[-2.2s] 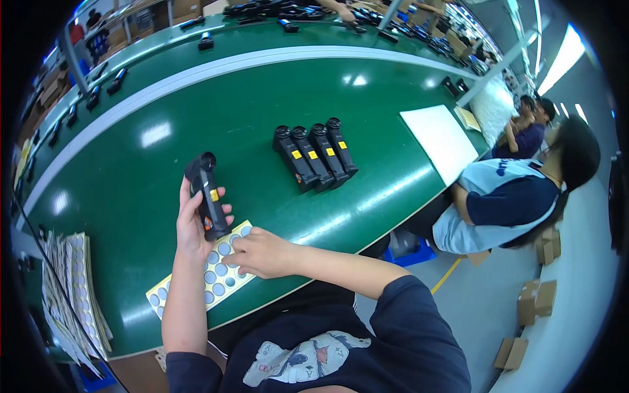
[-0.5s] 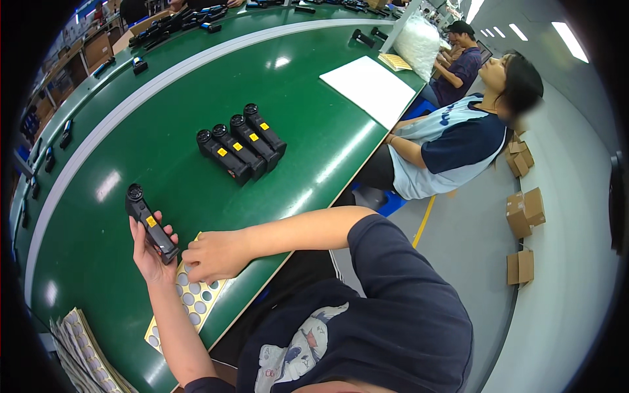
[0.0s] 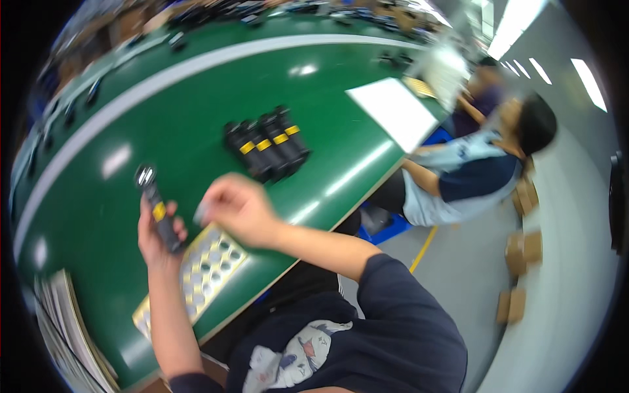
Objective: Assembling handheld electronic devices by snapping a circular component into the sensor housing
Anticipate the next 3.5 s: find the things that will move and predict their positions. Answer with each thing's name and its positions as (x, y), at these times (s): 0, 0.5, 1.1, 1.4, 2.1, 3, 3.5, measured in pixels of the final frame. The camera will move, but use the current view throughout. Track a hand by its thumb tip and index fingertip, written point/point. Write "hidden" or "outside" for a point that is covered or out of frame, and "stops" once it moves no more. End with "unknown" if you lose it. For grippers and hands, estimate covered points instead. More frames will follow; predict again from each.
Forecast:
black handheld device: (158, 208) (150, 244) (189, 192) (130, 152) (123, 151) stops
gray round disc: (201, 213) (138, 250) (193, 173) (118, 160) (111, 163) stops
gray round disc: hidden hidden hidden hidden (210, 235) (230, 195) (233, 207)
left hand: (145, 205)/(154, 191) (173, 208)/(175, 181) (176, 190)/(177, 179) (148, 166)/(135, 164) (195, 194)/(196, 184) (212, 202)/(216, 182) (235, 210)/(236, 190)
right hand: (207, 214)/(210, 201) (191, 206)/(194, 195) (205, 204)/(217, 203) (220, 239)/(227, 233) (215, 247)/(213, 238) (226, 200)/(235, 191) (234, 189)/(237, 188)

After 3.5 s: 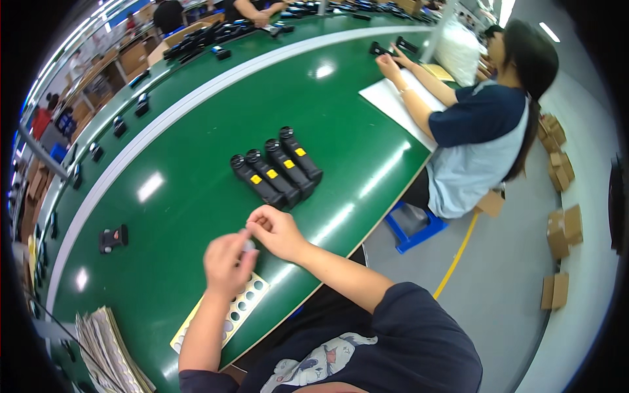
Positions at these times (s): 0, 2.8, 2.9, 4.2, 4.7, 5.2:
gray round disc: (249, 245) (384, 192) (383, 190) (327, 213) (340, 228) (334, 238)
left hand: (250, 249)/(247, 232) (379, 202)/(387, 184) (379, 200)/(387, 182) (332, 220)/(339, 195) (336, 232)/(346, 212) (324, 240)/(335, 223)
right hand: (248, 226)/(252, 224) (328, 201)/(327, 196) (328, 201)/(327, 195) (283, 233)/(283, 215) (269, 226)/(267, 219) (268, 236)/(267, 230)

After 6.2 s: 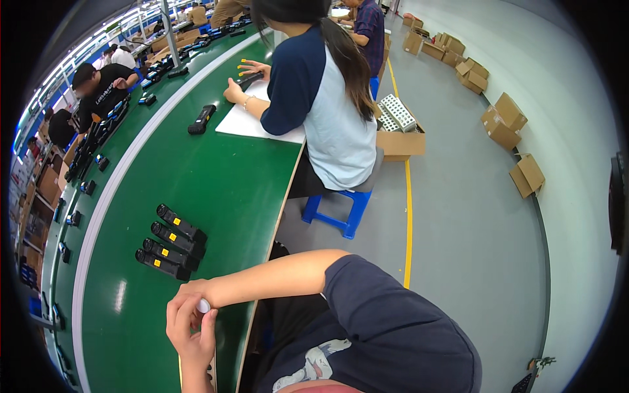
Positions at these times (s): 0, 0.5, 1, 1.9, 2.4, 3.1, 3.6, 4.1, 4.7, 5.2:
gray round disc: (203, 306) (203, 317) (220, 310) (235, 305) (233, 315) (216, 305) (228, 312) stops
left hand: (212, 313)/(198, 296) (207, 325)/(195, 306) (222, 317)/(212, 304) (199, 304)/(199, 300) (240, 320)/(226, 311) (224, 309)/(211, 296) (233, 318)/(223, 304) (233, 316)/(219, 307) (229, 319)/(219, 312) (227, 315)/(209, 297)
right hand: (196, 324)/(196, 321) (191, 327)/(190, 323) (196, 315)/(196, 311) (194, 299)/(193, 295) (200, 300)/(200, 297) (200, 299)/(195, 294) (191, 294)/(192, 292) (189, 294)/(190, 292) (191, 292)/(191, 289) (195, 297)/(191, 291)

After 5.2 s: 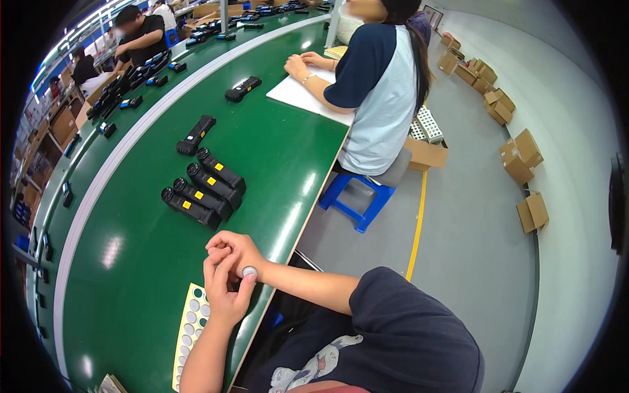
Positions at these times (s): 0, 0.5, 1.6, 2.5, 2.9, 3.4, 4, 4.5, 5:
black handheld device: (197, 135) (197, 135) (197, 135) (169, 172) (128, 198) (159, 271) (171, 289) (159, 291) (150, 278)
gray round disc: (250, 273) (255, 278) (235, 254) (229, 271) (219, 275) (207, 255) (185, 249) hidden hidden
left hand: (251, 276)/(237, 254) (252, 281)/(237, 254) (226, 260)/(219, 245) (171, 197)/(151, 186) (143, 207)/(115, 197) (190, 269)/(138, 255) (201, 285)/(152, 256) (191, 287)/(150, 276) (153, 271)/(142, 255)
right hand: (215, 255)/(211, 248) (220, 262)/(214, 253) (226, 259)/(227, 246) (224, 267)/(224, 256) (217, 274)/(214, 265) (191, 269)/(191, 256) (170, 273)/(177, 262) (244, 317)/(230, 316) (224, 313)/(208, 311)

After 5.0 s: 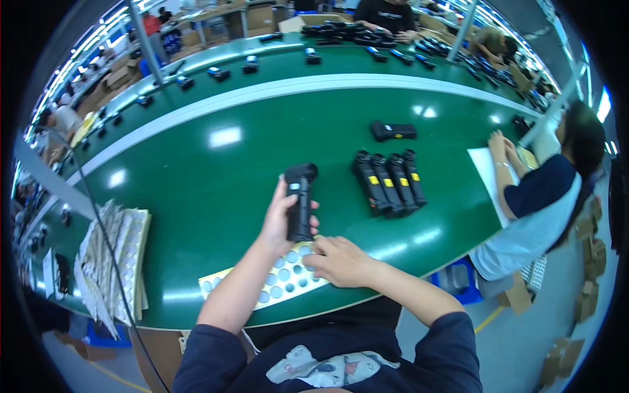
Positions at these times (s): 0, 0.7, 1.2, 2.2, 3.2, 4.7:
black handheld device: (300, 201) (319, 219) (334, 226) (145, 188) stops
black handheld device: (393, 131) (393, 131) (393, 131) (393, 131) (345, 135) (322, 229)
left hand: (294, 195)/(289, 174) (303, 206)/(309, 181) (298, 206)/(302, 190) (259, 189)/(255, 171) (305, 149)/(294, 127) (331, 250)/(306, 191)
right hand: (314, 276)/(305, 264) (322, 208)/(327, 205) (315, 203)/(318, 208) (299, 291)/(299, 271) (316, 270)/(316, 257) (313, 223)/(329, 226)

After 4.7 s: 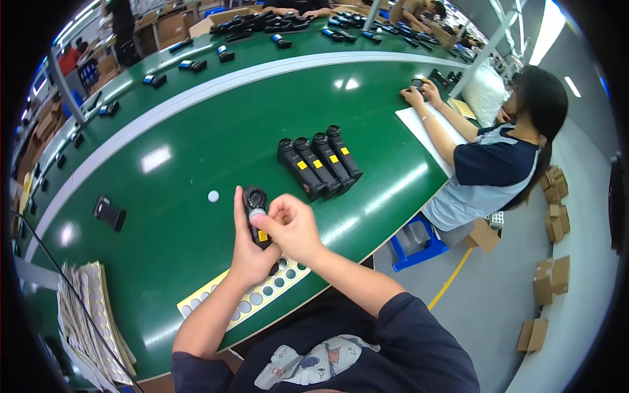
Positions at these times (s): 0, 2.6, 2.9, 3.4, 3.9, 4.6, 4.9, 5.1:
black handheld device: (259, 226) (242, 224) (250, 219) (155, 171) (143, 170) stops
gray round disc: (213, 196) (213, 196) (213, 196) (213, 196) (213, 194) (204, 198) (200, 200) (197, 201)
gray round disc: (258, 216) (251, 210) (259, 201) (184, 188) (138, 180) stops
left hand: (280, 242)/(240, 189) (244, 207)/(251, 185) (247, 201)/(257, 181) (148, 187)/(145, 179) (193, 197)/(193, 187) (198, 209)/(197, 200) (187, 209)/(189, 206) (187, 208)/(188, 201)
right hand: (254, 219)/(271, 218) (262, 212)/(266, 207) (262, 201)/(273, 199) (243, 236)/(244, 225) (214, 213)/(213, 203) (209, 198)/(210, 190) stops

